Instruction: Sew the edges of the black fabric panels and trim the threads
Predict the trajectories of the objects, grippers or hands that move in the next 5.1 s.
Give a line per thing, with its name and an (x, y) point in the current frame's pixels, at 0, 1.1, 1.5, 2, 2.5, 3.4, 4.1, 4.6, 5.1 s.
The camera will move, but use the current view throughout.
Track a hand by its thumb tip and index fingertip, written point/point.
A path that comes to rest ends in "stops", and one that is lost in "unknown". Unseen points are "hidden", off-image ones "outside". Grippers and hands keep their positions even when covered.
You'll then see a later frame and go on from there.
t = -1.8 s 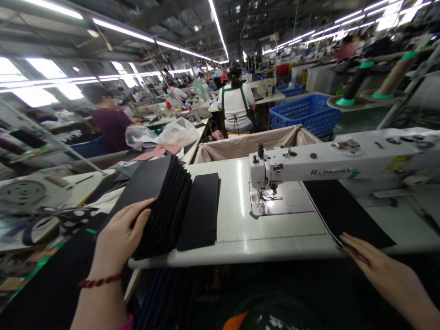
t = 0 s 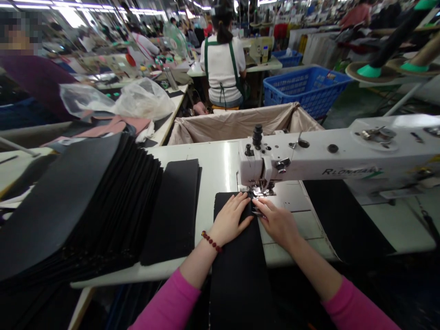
black fabric panel: (238, 252) (240, 248) (239, 248) (237, 234) (237, 215) (231, 185) (228, 172) stops
left hand: (252, 217)/(253, 200) (255, 223)/(253, 199) (253, 220)/(253, 199) (249, 218)/(252, 204) (248, 218)/(252, 204) (245, 214)/(250, 202) (244, 211)/(248, 198) (245, 210)/(247, 194) (245, 210)/(246, 193)

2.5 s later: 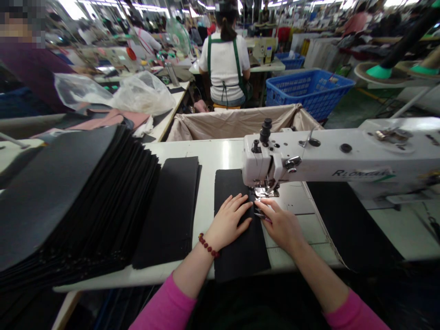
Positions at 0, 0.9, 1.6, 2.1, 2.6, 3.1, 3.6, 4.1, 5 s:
black fabric panel: (238, 216) (233, 184) (229, 171) (230, 169) (229, 168) (229, 168) (229, 167) (225, 179) (214, 323)
small thread snips: (262, 215) (262, 215) (262, 217) (263, 216) (263, 216) (263, 215) (264, 217) (264, 215) (316, 266)
left hand: (250, 219)/(255, 205) (247, 215)/(252, 203) (246, 212)/(250, 199) (246, 212)/(249, 195) (247, 211)/(249, 194) unknown
right hand: (265, 216)/(256, 202) (266, 217)/(257, 203) (267, 217)/(257, 202) (266, 217)/(257, 202) (267, 217)/(257, 202) (267, 217)/(257, 202) (268, 217)/(258, 203) (266, 217)/(259, 205) (301, 275)/(291, 264)

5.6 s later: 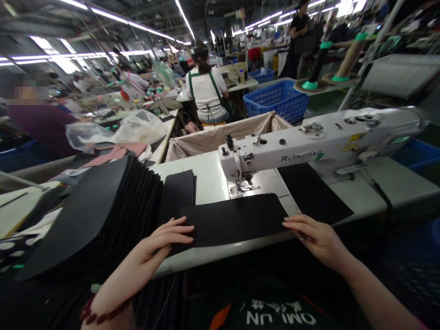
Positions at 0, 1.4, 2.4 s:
small thread snips: (302, 237) (291, 240) (291, 235)
left hand: (178, 243)/(191, 238) (284, 231)/(287, 225) (243, 250)/(246, 230)
right hand: (297, 233)/(284, 226) (291, 243)/(295, 248) (289, 238)/(284, 226)

